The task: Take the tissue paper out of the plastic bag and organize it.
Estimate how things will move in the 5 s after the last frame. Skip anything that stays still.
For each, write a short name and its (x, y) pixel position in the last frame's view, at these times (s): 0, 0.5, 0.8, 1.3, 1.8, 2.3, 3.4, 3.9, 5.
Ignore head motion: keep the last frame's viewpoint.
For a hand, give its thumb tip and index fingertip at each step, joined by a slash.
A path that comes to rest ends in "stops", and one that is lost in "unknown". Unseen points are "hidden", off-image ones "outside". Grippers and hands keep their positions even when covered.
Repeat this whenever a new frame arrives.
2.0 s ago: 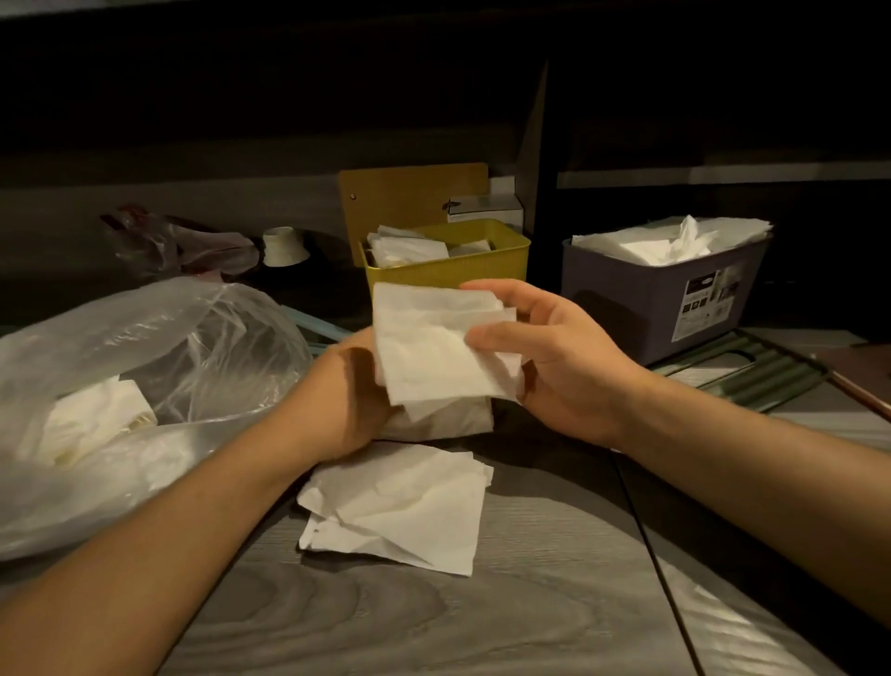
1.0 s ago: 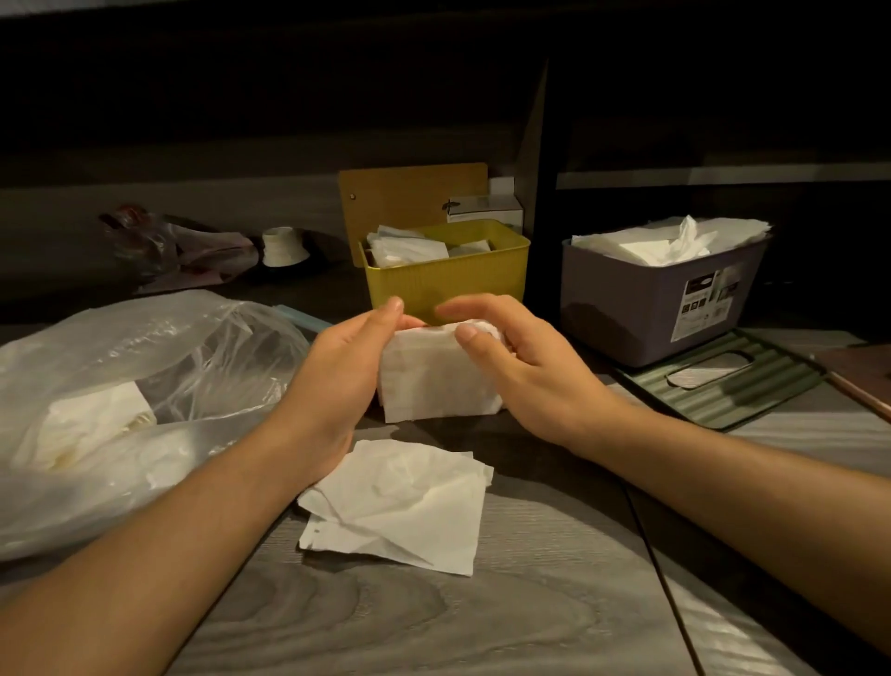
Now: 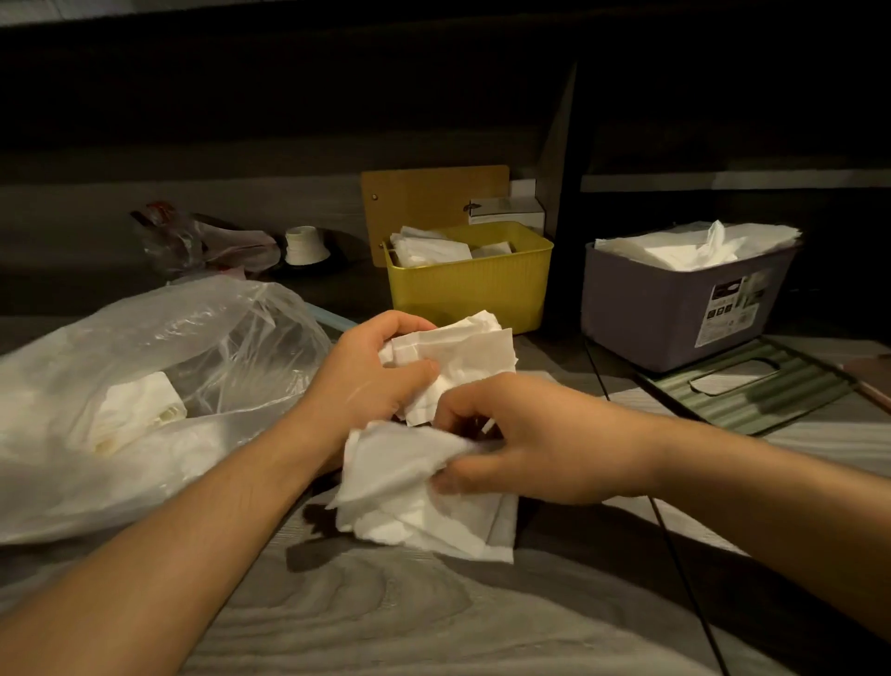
stack of white tissues: (457, 357) (469, 385) (470, 388) (489, 397) (483, 390) (475, 362) (474, 374) (474, 382) (472, 352)
small pile of white tissue sheets: (422, 491) (471, 392) (472, 395) hidden hidden hidden hidden hidden hidden
left hand: (435, 364)/(440, 332) (449, 341)/(462, 331) (484, 369)/(464, 302) (479, 376)/(474, 307) (465, 384)/(471, 300) (462, 380)/(464, 291) (460, 383)/(472, 280) (477, 403)/(467, 280) (426, 330)/(436, 343)
right hand: (429, 474)/(433, 457) (476, 377)/(461, 355) (475, 375)/(460, 350) (493, 367)/(456, 353) (488, 358)/(470, 321) (492, 381)/(477, 274) (481, 354)/(468, 308) (462, 355)/(460, 302) (505, 356)/(496, 290)

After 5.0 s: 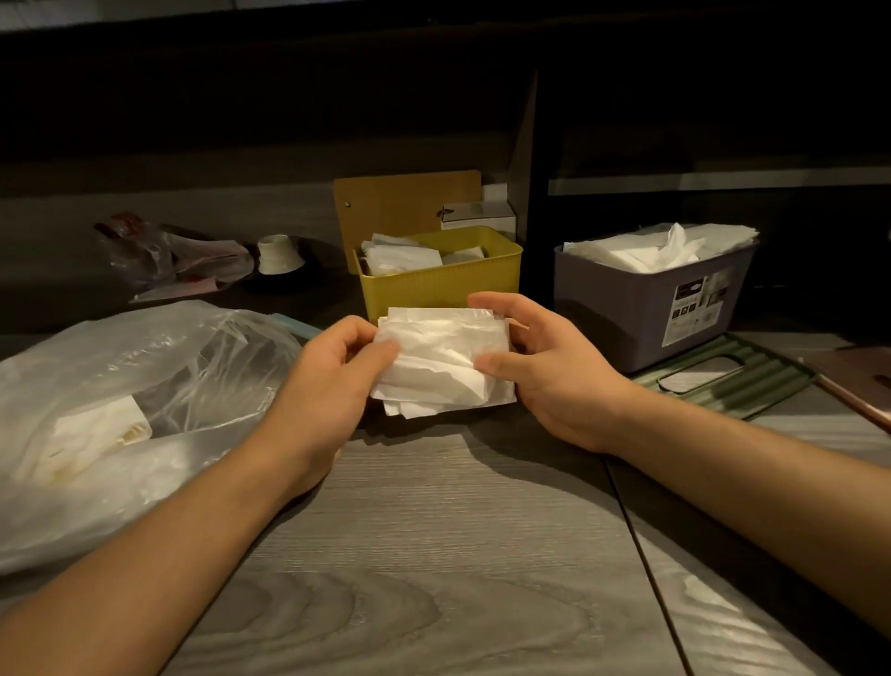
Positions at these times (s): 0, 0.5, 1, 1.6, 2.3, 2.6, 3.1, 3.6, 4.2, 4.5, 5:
stack of white tissues: (443, 360) (442, 373) (439, 372) (458, 374) (433, 338) (448, 370) (447, 374) (449, 381) (441, 381) stops
left hand: (396, 339)/(407, 351) (415, 347)/(409, 362) (450, 397)/(442, 297) (463, 375)/(461, 327) (410, 336)/(395, 293) (457, 384)/(426, 281) (420, 375)/(412, 286) (431, 390)/(429, 302) (431, 384)/(428, 315) (429, 383)/(433, 313) (437, 392)/(440, 334)
right hand: (476, 363)/(465, 297) (473, 365)/(455, 297) (459, 364)/(432, 312) (453, 333)/(463, 239) (460, 339)/(454, 278) (467, 336)/(458, 286) (471, 384)/(455, 290) (455, 378)/(455, 316) (477, 364)/(482, 359) (461, 361)/(471, 309) (461, 388)/(443, 296)

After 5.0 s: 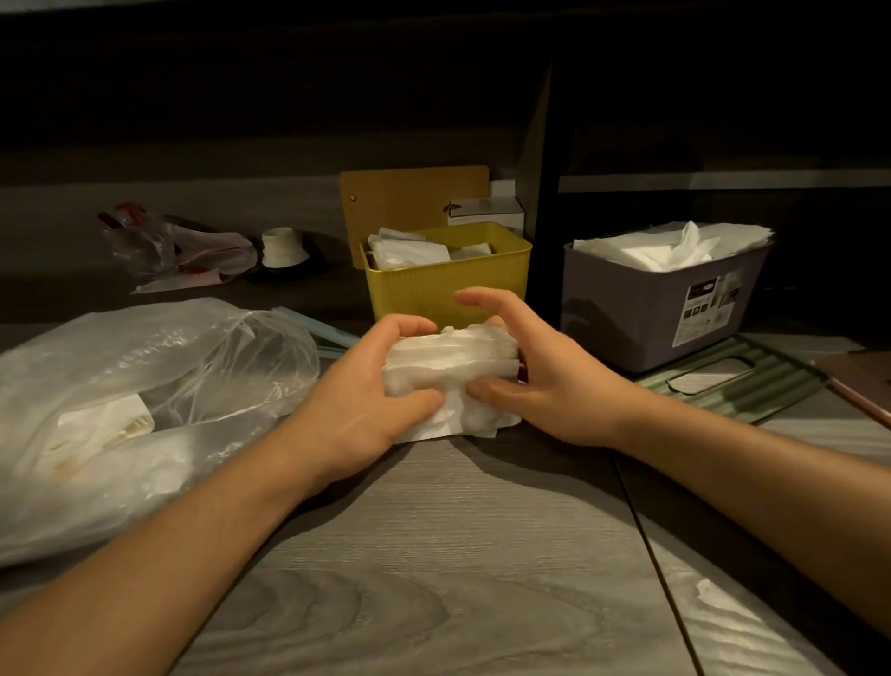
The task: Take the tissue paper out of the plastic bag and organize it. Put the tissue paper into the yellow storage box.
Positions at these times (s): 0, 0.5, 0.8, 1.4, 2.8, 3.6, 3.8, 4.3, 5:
stack of white tissues: (451, 376) (471, 358) (479, 317) (475, 233) hidden (476, 249) stops
clear plastic bag: (145, 418) (145, 418) (145, 418) (145, 418) (117, 417) (85, 415) (89, 410) (91, 382) (100, 420)
bunch of crumpled white tissues: hidden hidden hidden hidden hidden hidden hidden (49, 414) (416, 434)
left hand: (444, 389)/(448, 330) (446, 359)/(447, 333) (447, 348)/(447, 319) (448, 361)/(459, 337) (327, 452)/(367, 437) (12, 517)/outside (4, 517)/outside (4, 510)/(7, 526) (358, 481)/(351, 377)
right hand: (468, 385)/(451, 292) (473, 338)/(485, 276) (482, 293)/(503, 223) (477, 203)/(456, 154) (270, 338)/(208, 383) (19, 483)/(53, 445) (8, 477)/(24, 450) outside (412, 458)/(362, 345)

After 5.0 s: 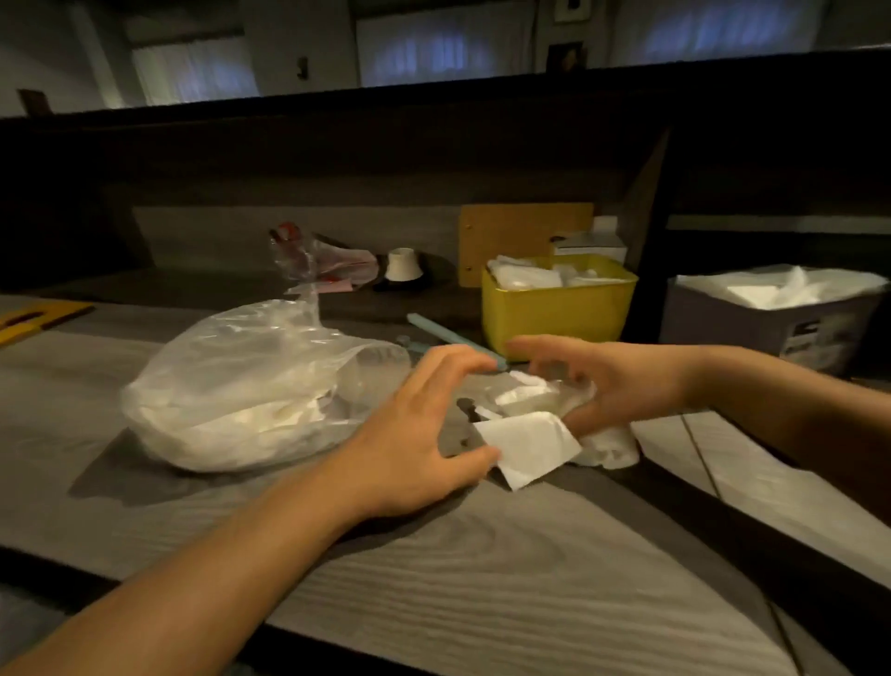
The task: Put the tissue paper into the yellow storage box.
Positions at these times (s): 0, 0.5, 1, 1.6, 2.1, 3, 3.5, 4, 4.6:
bunch of crumpled white tissues: (543, 421) (583, 406) (586, 421) (568, 374) (559, 376) (554, 372) (563, 375) (553, 372) (545, 366)
left hand: (502, 448)/(501, 368) (596, 359)/(592, 343) (580, 379)/(592, 373) (561, 353)/(568, 335) (519, 375)/(541, 344) (545, 347)/(552, 358) (578, 347)/(569, 351) (548, 371)/(549, 328) (539, 360)/(543, 353)
right hand: (542, 438)/(500, 346) (619, 404)/(599, 347) (636, 394)/(603, 360) (569, 353)/(553, 328) (590, 362)/(571, 332) (568, 372)/(551, 314) (574, 352)/(564, 316) (578, 365)/(569, 308) (589, 396)/(583, 397)

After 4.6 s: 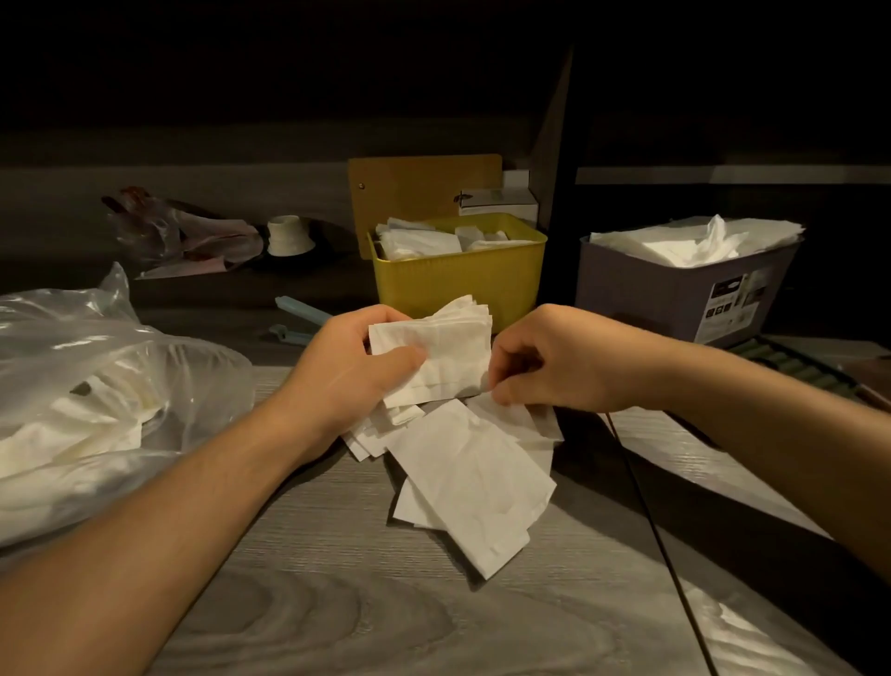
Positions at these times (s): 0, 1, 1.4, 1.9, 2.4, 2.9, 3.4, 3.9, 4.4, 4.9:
bunch of crumpled white tissues: (434, 355) (427, 348) (431, 336) (434, 336) (434, 339) (435, 354) (453, 363) (459, 360) (455, 360) (439, 360)
loose white tissue sheets: (473, 482) (473, 482) (473, 482) (473, 482) (467, 496) (466, 507) stops
left hand: (426, 349)/(430, 339) (421, 336)/(434, 326) (407, 308)/(445, 296) (416, 336)/(429, 309) (416, 342)/(432, 319) (419, 310)/(454, 317) (443, 336)/(476, 332) (442, 339)/(469, 321) (425, 350)/(455, 328) (426, 350)/(451, 328)
right hand: (487, 388)/(482, 389) (520, 294)/(511, 297) (463, 306)/(469, 307) (492, 423)/(469, 397) (491, 384)/(481, 388) (480, 325)/(458, 331) (460, 360)/(433, 307) (462, 338)/(466, 295) (495, 326)/(491, 317) (453, 391)/(448, 368)

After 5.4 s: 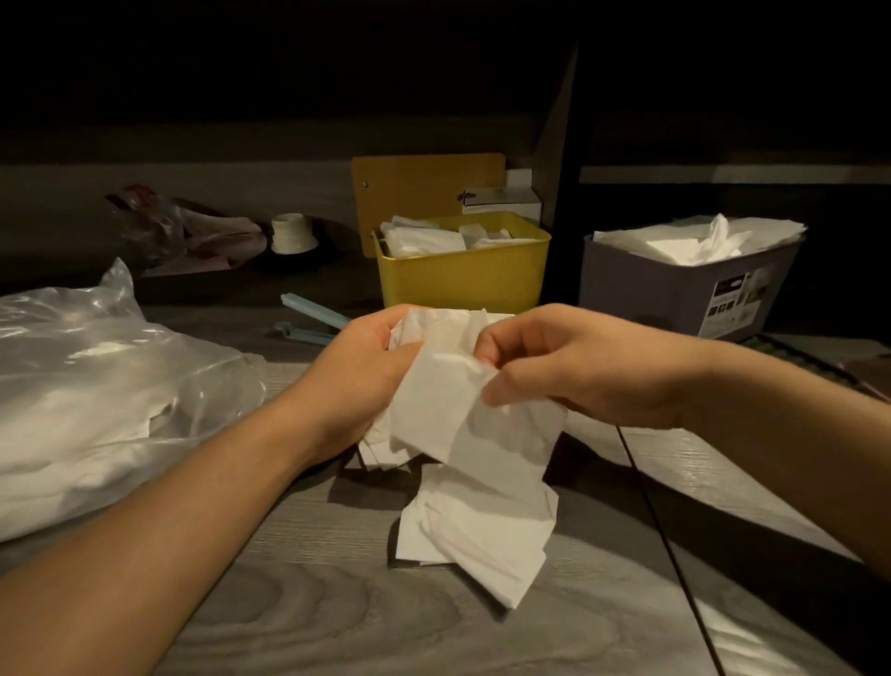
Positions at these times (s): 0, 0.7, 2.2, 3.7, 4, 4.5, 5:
bunch of crumpled white tissues: (445, 342) (468, 358) (446, 351) (459, 359) (460, 357) (464, 359) (472, 348)
loose white tissue sheets: (480, 527) (454, 528) (477, 393) (498, 359) (477, 357) (470, 359) (472, 345)
left hand: (449, 347)/(462, 322) (436, 348)/(461, 330) (437, 358)/(456, 336) (430, 355)/(449, 318) (431, 350)/(453, 313) (425, 320)/(456, 316) (424, 293)/(457, 304)
right hand: (478, 402)/(483, 403) (438, 600)/(396, 481) (475, 341)/(452, 335) (518, 331)/(520, 313) (482, 341)/(470, 327) (488, 311)/(491, 302) (503, 295)/(506, 285)

